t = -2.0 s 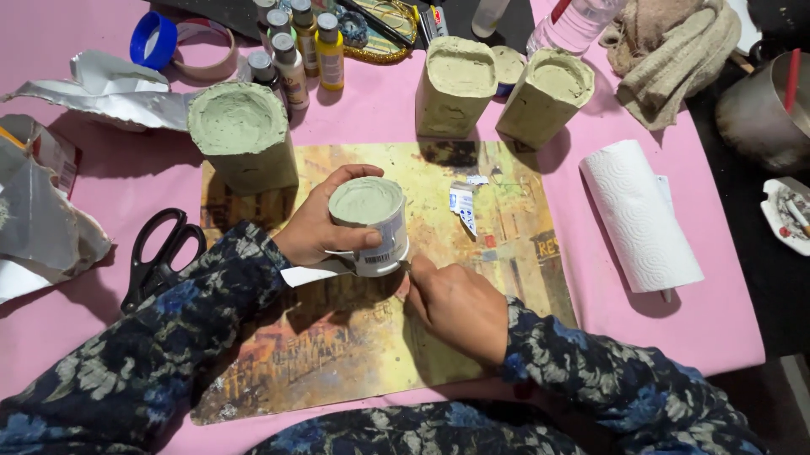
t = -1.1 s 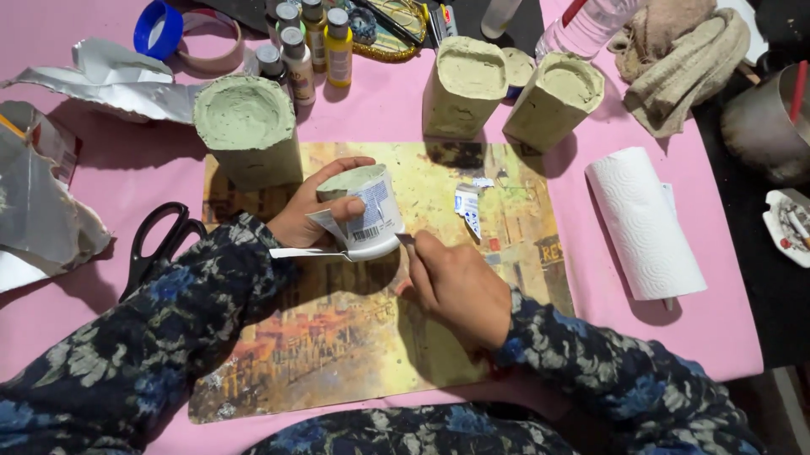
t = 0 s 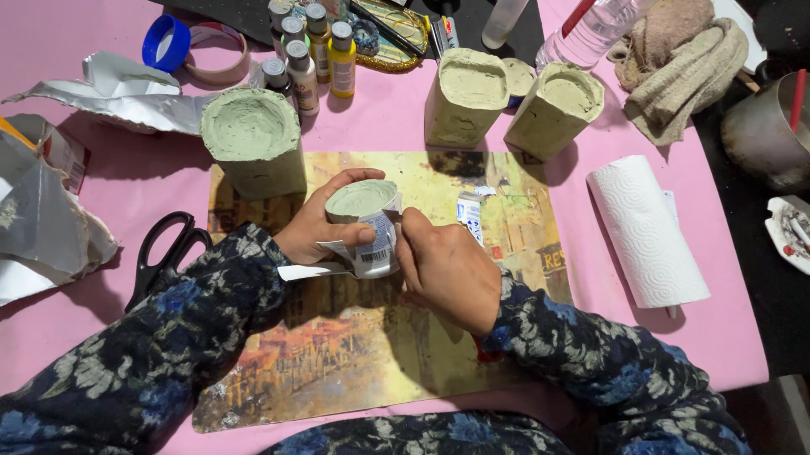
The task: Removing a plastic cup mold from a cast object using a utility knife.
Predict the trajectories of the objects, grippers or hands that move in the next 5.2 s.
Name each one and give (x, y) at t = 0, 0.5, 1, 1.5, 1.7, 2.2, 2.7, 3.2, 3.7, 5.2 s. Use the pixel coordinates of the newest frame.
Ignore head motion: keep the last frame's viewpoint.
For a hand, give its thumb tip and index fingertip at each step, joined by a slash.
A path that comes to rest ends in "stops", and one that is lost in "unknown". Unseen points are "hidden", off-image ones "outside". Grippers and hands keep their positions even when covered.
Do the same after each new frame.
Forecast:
round green cast in white plastic cup mold: (367, 227) (370, 229) (369, 226) (365, 220) (368, 224) (367, 218) (367, 222) (369, 225) (382, 233) (388, 232)
red utility knife: (400, 221) (406, 241) (411, 272) (407, 261) (410, 268) (432, 287) (411, 266) (438, 225) (482, 232) (496, 212)
left hand: (367, 233)/(382, 178) (370, 240)/(383, 180) (370, 229)/(382, 177) (362, 212)/(371, 175) (366, 223)/(377, 177) (365, 214)/(376, 175) (366, 221)/(378, 177) (368, 241)/(378, 175) (402, 292)/(382, 174) (414, 270)/(378, 186)
right hand: (395, 236)/(409, 235) (399, 258)/(414, 253) (406, 286)/(421, 278) (402, 275)/(414, 266) (403, 285)/(419, 273) (429, 303)/(441, 298) (410, 279)/(423, 274) (434, 236)/(445, 235) (449, 238)/(449, 229) (422, 260)/(422, 231)

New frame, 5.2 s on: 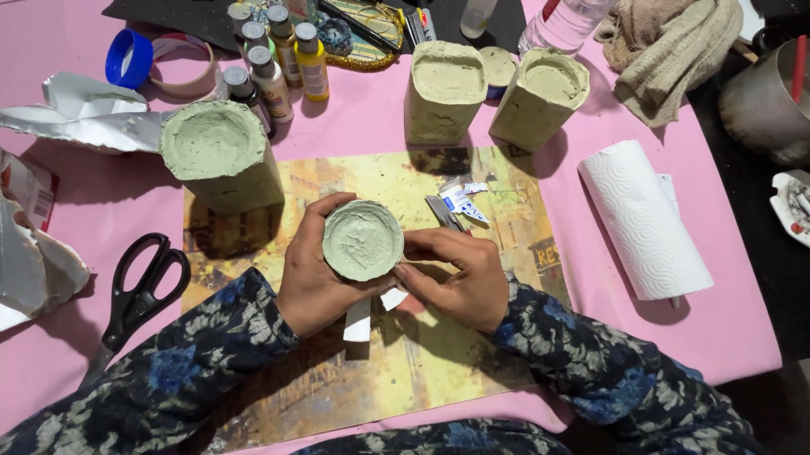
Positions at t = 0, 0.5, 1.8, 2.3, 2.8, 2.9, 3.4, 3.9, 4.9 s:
round green cast in white plastic cup mold: (364, 243) (369, 246) (361, 239) (368, 259) (377, 269) (364, 256) (351, 250) (358, 227) (377, 278)
left hand: (395, 280)/(351, 195) (401, 279)/(352, 203) (394, 272)/(346, 196) (394, 297)/(364, 207) (396, 310)/(377, 217) (389, 295)/(360, 201) (331, 275)/(357, 183) (351, 264)/(354, 191) (344, 339)/(375, 216)
right hand: (402, 270)/(401, 239) (407, 266)/(405, 234) (418, 237)/(409, 236) (406, 289)/(395, 300) (392, 273)/(378, 279) (393, 299)/(376, 291) (396, 316)/(384, 318) (397, 299)/(378, 286) (386, 334)/(376, 232)

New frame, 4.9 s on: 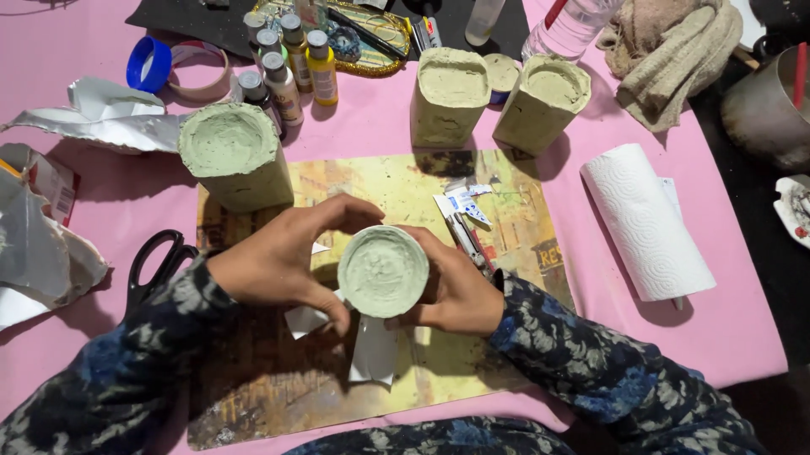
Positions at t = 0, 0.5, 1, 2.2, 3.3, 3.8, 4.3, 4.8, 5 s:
round green cast in white plastic cup mold: (382, 274) (386, 249) (386, 231) (374, 231) stops
red utility knife: (466, 239) (466, 239) (460, 222) (433, 268) (396, 237) (395, 238) (404, 261) (414, 245) (404, 236)
left hand: (350, 332)/(381, 213) (398, 295)/(383, 207) (390, 280)/(381, 190) (385, 276)/(371, 189) stops
right hand: (391, 329)/(382, 230) (391, 293)/(406, 211) (447, 245)/(475, 214) (429, 281)/(421, 251) (401, 260)/(416, 256) (398, 268)/(416, 255) (401, 288)/(421, 273) (417, 268)/(433, 266) (407, 259)/(422, 255)

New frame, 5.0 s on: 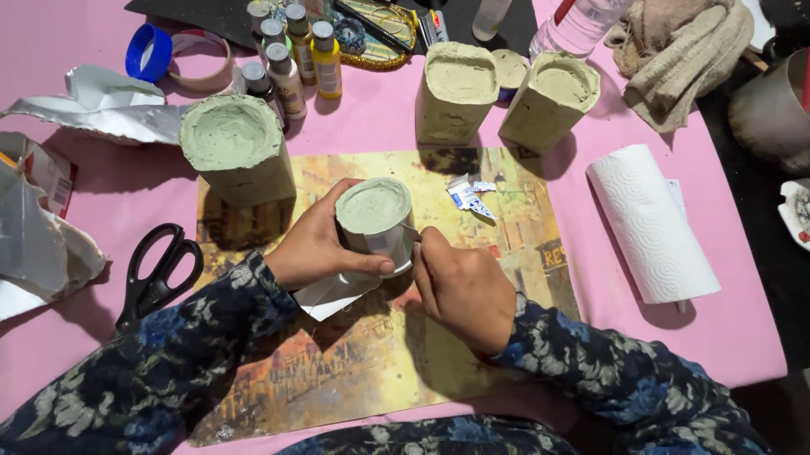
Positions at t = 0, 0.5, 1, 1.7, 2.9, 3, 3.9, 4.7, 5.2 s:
right hand: (413, 258)/(428, 254) (405, 260)/(423, 254) (408, 259)/(425, 253) (400, 272)/(423, 257) (410, 258)/(425, 254) (411, 257)/(426, 254) (403, 270)/(425, 259) stops

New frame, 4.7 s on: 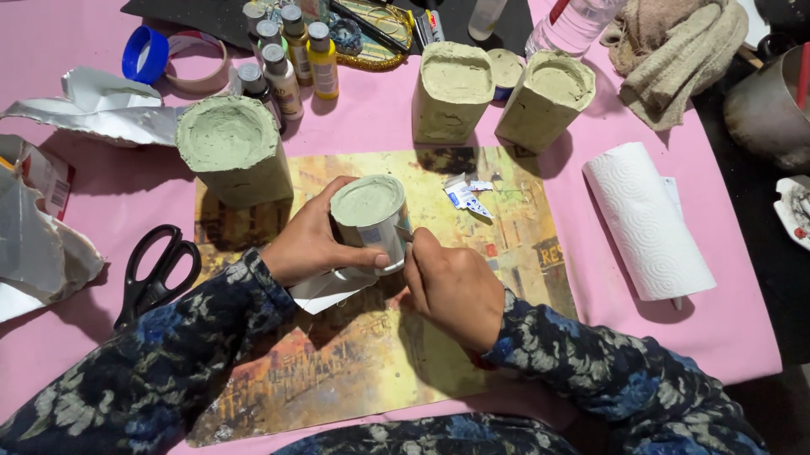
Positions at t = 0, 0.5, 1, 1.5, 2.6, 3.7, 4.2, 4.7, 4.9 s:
red utility knife: (408, 238) (407, 241) (413, 264) hidden (414, 258) stops
right hand: (404, 259)/(419, 253) (401, 263)/(418, 254) (407, 288)/(429, 278) (423, 295)/(437, 291) (417, 276)/(431, 272) stops

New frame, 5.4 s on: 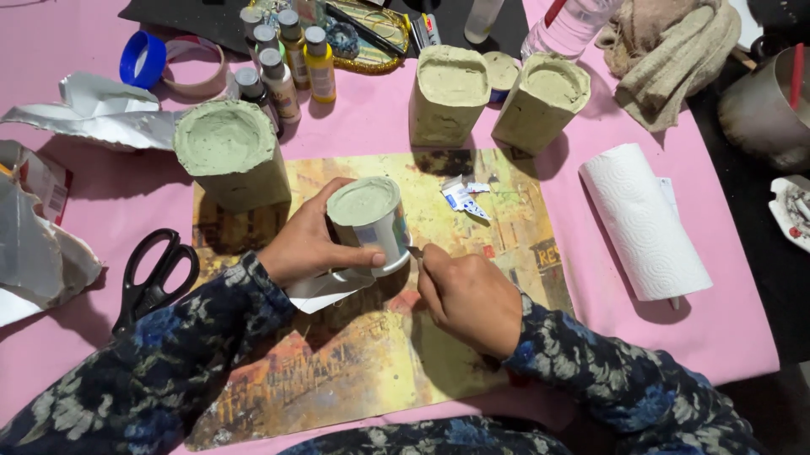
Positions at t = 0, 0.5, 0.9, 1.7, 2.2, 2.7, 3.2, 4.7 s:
red utility knife: (418, 254) (411, 259) (412, 260) (415, 269) (423, 258) (411, 262) (413, 269) (475, 229)
left hand: (380, 261)/(376, 195) (379, 257)/(374, 192) (381, 258)/(376, 191) (383, 263)/(376, 193) (380, 260)/(375, 191) (381, 259)/(375, 190) (384, 266)/(376, 193) (401, 271)/(362, 190)
right hand: (421, 276)/(432, 273) (415, 278)/(429, 275) (412, 280)/(427, 275) (416, 290)/(432, 288) (426, 276)/(441, 276) (413, 281)/(428, 279) (414, 291)/(433, 289) (421, 258)/(416, 236)

